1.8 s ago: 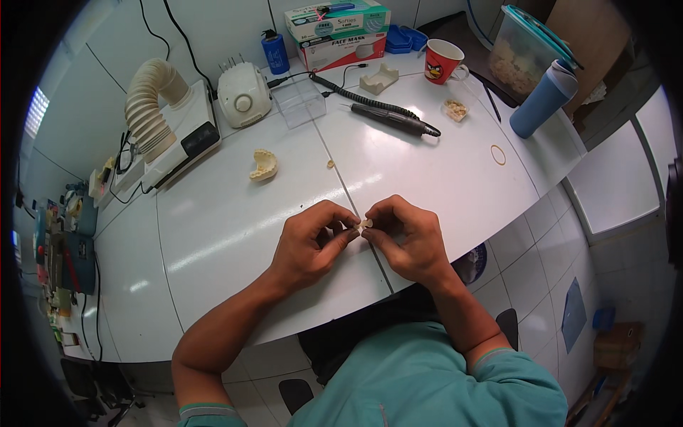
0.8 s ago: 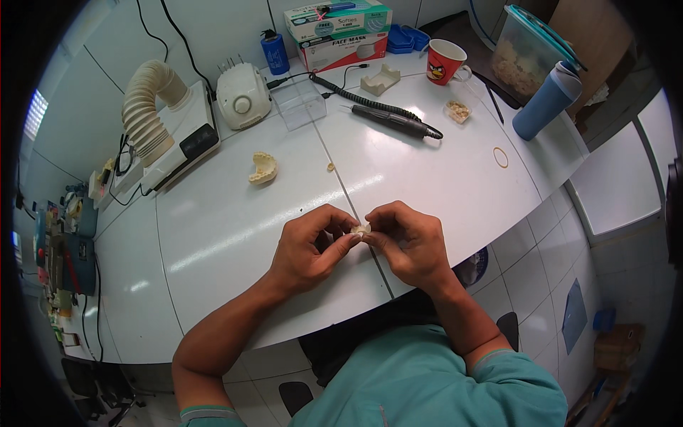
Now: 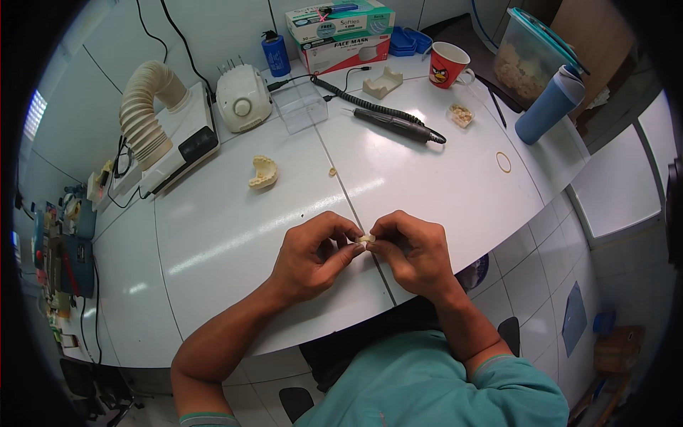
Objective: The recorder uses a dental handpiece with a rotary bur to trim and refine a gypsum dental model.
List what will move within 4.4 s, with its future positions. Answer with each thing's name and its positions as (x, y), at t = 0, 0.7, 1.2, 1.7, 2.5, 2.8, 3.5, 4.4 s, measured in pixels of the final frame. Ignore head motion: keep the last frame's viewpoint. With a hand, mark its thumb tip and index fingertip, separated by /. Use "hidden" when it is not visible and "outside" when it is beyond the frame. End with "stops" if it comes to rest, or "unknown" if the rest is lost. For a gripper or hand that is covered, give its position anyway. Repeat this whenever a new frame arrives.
ivory dental bridge piece: (365, 240) (365, 236) (365, 237) (363, 238) (360, 246) (361, 244) (375, 219) (349, 159)
right hand: (375, 242)/(378, 235) (371, 240)/(377, 232) (370, 242)/(375, 233) (372, 244)/(374, 234) (364, 254)/(366, 241) (372, 252)/(370, 243) (383, 222)/(382, 214) (359, 149)/(358, 142)

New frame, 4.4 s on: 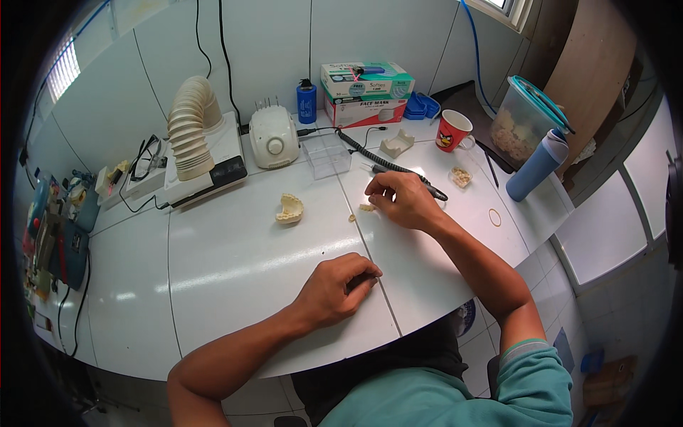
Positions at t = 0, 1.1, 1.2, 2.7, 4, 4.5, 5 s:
small single dental crown: (351, 219) hidden hidden hidden (316, 229) stops
black corded dental handpiece: (411, 181) (411, 181) (411, 181) (393, 178) (359, 225) stops
left hand: (369, 284)/(376, 275) (338, 242)/(335, 231) (341, 244)/(338, 231) (323, 236)/(326, 225) (313, 229)/(313, 221) (312, 230)/(312, 226) (313, 234)/(313, 230)
right hand: (373, 200)/(372, 194) (359, 228)/(363, 224) (359, 230)/(363, 227) (384, 189)/(393, 172) (359, 235)/(373, 232) (357, 237)/(369, 234) (357, 241)/(371, 236)

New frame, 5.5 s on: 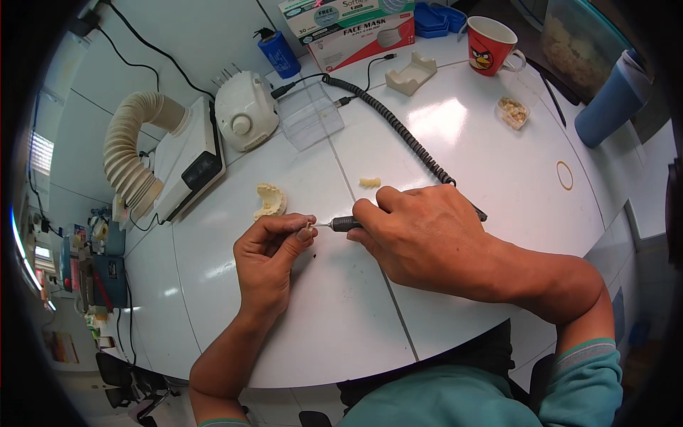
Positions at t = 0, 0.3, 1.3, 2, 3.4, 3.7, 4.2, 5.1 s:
right hand: (361, 236)/(383, 224) (362, 237)/(383, 226) (361, 236)/(383, 224) (361, 236)/(380, 223) (381, 237)/(387, 229) (363, 238)/(380, 224) (376, 235)/(385, 227) (357, 238)/(380, 222)

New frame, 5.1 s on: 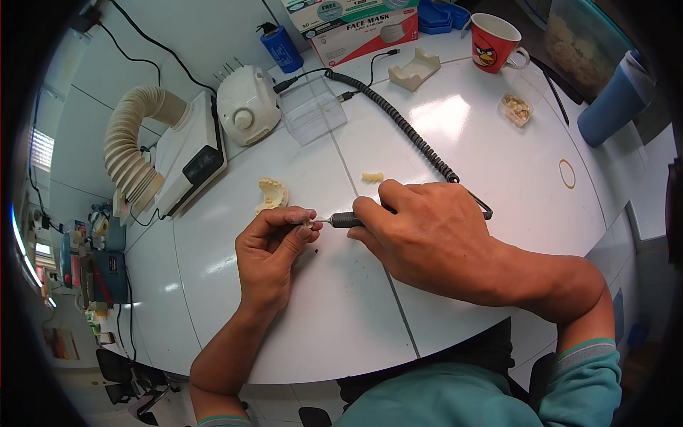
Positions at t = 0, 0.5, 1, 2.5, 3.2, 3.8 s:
right hand: (360, 234)/(382, 217) (362, 240)/(379, 225) (359, 236)/(382, 218) (359, 235)/(385, 220) (366, 236)/(389, 223) (376, 234)/(391, 225)

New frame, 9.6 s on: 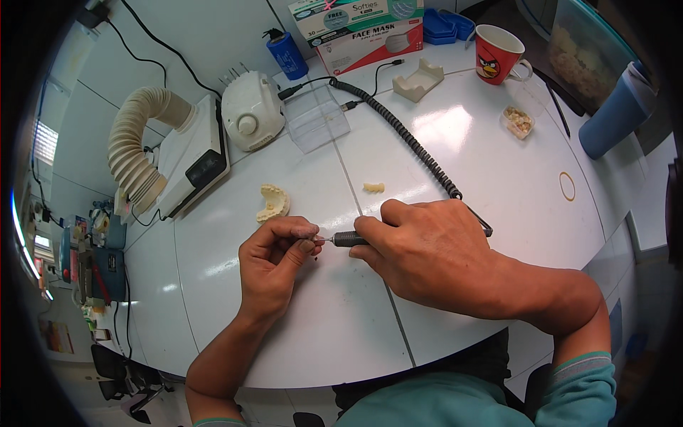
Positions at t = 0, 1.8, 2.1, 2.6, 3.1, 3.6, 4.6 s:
black corded dental handpiece: (350, 239) (350, 236) (348, 237) (351, 233) (352, 235) (352, 237) (354, 224)
left hand: (308, 241)/(308, 235) (310, 243)/(306, 235) (308, 242)/(304, 233) (307, 241)/(310, 225) (310, 245)/(307, 231) (310, 245)/(306, 234) (299, 229)/(308, 223)
right hand: (362, 254)/(386, 240) (360, 253)/(378, 235) (361, 252)/(379, 237) (359, 248)/(386, 235) (361, 250)/(388, 238) (361, 249)/(385, 239) (361, 239)/(378, 217)

